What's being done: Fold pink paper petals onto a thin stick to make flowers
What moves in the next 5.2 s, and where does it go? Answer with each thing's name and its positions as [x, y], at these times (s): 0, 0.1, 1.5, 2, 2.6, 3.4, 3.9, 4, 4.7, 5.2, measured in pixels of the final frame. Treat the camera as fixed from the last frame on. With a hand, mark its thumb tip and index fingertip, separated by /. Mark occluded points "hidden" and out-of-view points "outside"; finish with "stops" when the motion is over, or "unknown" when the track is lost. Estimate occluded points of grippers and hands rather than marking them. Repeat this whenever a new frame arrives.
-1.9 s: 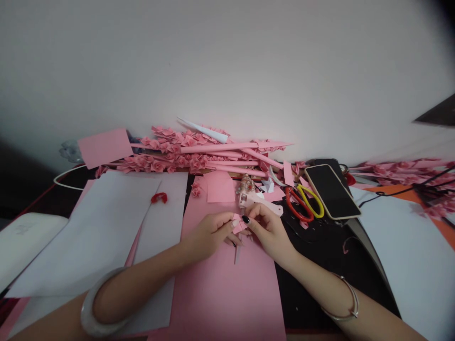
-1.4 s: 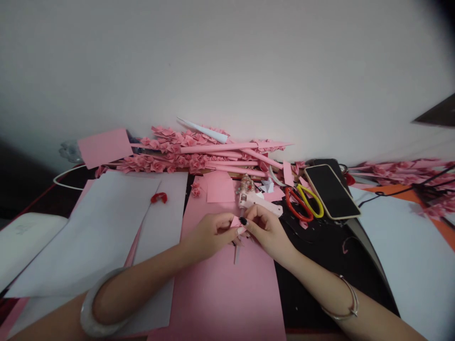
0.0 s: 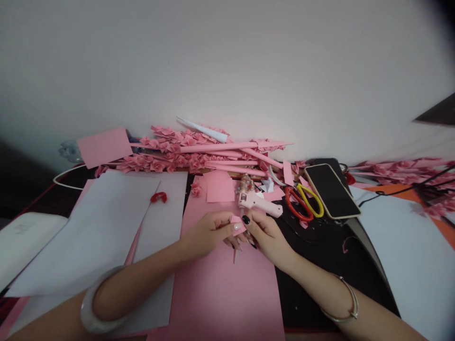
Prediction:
small folded pink paper: [238, 224] [238, 225] [242, 230] [238, 217] [238, 217] [236, 215] [238, 219] stops
left hand: [244, 225]/[246, 235] [244, 226]/[246, 236] [241, 229]/[237, 246] [239, 217]/[242, 219] [240, 219]/[236, 224] [240, 219]/[235, 223] [242, 220]/[236, 222] [241, 220]/[236, 222] [241, 223]/[241, 210] [241, 222]/[240, 207]
right hand: [245, 218]/[250, 236] [245, 218]/[250, 236] [247, 219]/[249, 229] [244, 221]/[244, 221] [246, 222]/[250, 229] [241, 228]/[243, 233] [246, 220]/[253, 232] [246, 221]/[253, 232] [244, 220]/[255, 232] [247, 218]/[252, 231]

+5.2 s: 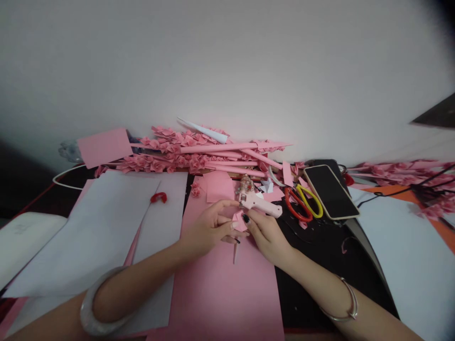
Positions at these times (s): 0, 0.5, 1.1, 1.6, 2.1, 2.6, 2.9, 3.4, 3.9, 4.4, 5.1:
small folded pink paper: [240, 222] [240, 219] [236, 224] [233, 222] [232, 222] [231, 224] [231, 225] [240, 228] [240, 243] [238, 231] [240, 216]
left hand: [240, 222]/[240, 207] [241, 223]/[242, 210] [242, 228]/[239, 233] [241, 225]/[240, 230] [240, 226]/[239, 233] [240, 228]/[239, 236] [241, 232]/[239, 240] [245, 232]/[246, 238] [248, 247]/[244, 255] [239, 235]/[229, 245] [235, 216]/[236, 211]
right hand: [247, 218]/[252, 232] [247, 220]/[252, 233] [249, 219]/[247, 225] [247, 224]/[240, 221] [246, 227]/[238, 223] [242, 230]/[237, 231] [243, 231]/[235, 230] [255, 224]/[246, 237] [240, 233]/[248, 247] [248, 224]/[256, 237] [245, 219]/[249, 237]

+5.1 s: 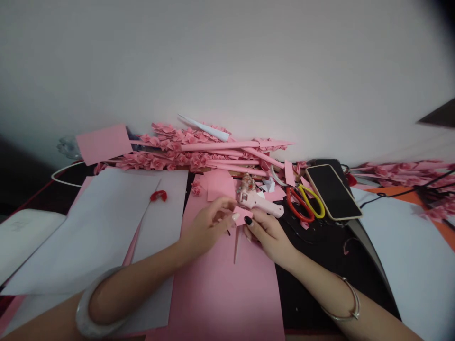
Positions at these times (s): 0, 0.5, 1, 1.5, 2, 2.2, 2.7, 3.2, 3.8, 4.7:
small folded pink paper: [242, 216] [237, 219] [236, 220] [238, 221] [235, 219] [234, 218] [233, 216] [232, 216] [235, 213] [241, 228]
left hand: [236, 216]/[237, 210] [236, 215]/[236, 226] [240, 214]/[239, 224] [241, 215]/[241, 227] [239, 211]/[242, 223] [238, 210]/[242, 219] [237, 210]/[243, 214] [236, 210]/[242, 213] [243, 217]/[242, 220] [246, 230]/[247, 237]
right hand: [247, 218]/[250, 237] [252, 220]/[242, 210] [251, 221]/[238, 216] [253, 220]/[239, 217] [249, 225]/[237, 221] [249, 225]/[237, 221] [251, 225]/[236, 210] [249, 230]/[232, 215] [257, 221]/[245, 205] [246, 222]/[255, 238]

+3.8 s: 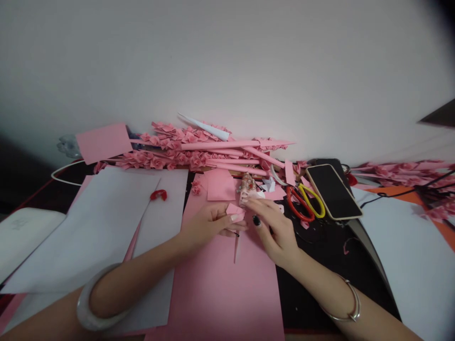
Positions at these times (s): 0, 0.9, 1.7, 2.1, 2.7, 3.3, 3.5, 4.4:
small folded pink paper: [235, 212] [241, 227] [240, 224] [244, 227] [242, 224] [239, 223] [241, 225] [245, 222]
left hand: [243, 216]/[242, 219] [246, 230]/[246, 237] [246, 226]/[246, 234] [243, 229]/[246, 237] [244, 225]/[241, 237] [244, 227]/[248, 237] stops
right hand: [257, 220]/[246, 204] [246, 222]/[255, 238] [246, 222]/[254, 236] [255, 212]/[258, 225] [253, 218]/[240, 210] [247, 221]/[238, 219] [245, 221]/[240, 221] [242, 226]/[241, 219]

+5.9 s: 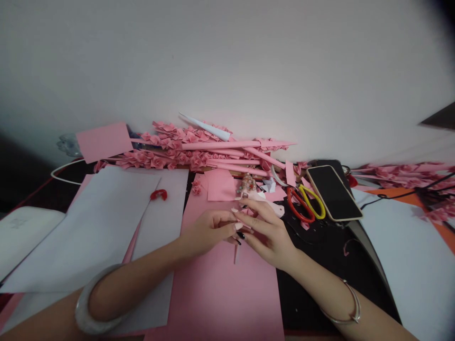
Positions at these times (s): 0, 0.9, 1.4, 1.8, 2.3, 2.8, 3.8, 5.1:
small folded pink paper: [243, 225] [245, 241] [247, 233] [246, 228] [239, 227] stops
left hand: [242, 225]/[251, 224] [244, 242]/[246, 254] [246, 236]/[248, 246] [242, 231]/[241, 245] [246, 233]/[241, 240] [244, 230]/[244, 231] [240, 230]/[240, 238] [248, 230]/[250, 234]
right hand: [243, 231]/[233, 212] [243, 230]/[252, 247] [243, 224]/[252, 236] [249, 213]/[257, 229] [246, 222]/[258, 234] [247, 221]/[254, 233] [243, 226]/[240, 227] [263, 219]/[243, 229]

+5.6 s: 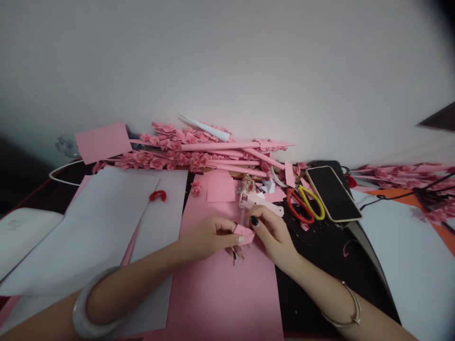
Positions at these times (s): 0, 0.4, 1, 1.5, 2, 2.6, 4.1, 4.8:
small folded pink paper: [244, 235] [244, 247] [240, 223] [238, 218] [240, 221] stops
left hand: [251, 241]/[250, 251] [248, 252]/[246, 260] [242, 225]/[245, 234] [239, 221]/[242, 230] [241, 226]/[240, 233] [236, 211]/[238, 231] [240, 223]/[239, 229] [240, 222]/[238, 226]
right hand: [253, 219]/[252, 230] [239, 236]/[251, 252] [254, 216]/[251, 222] [257, 215]/[253, 215] [244, 220]/[245, 223] [245, 219]/[248, 224] [242, 222]/[255, 234] [243, 222]/[254, 234]

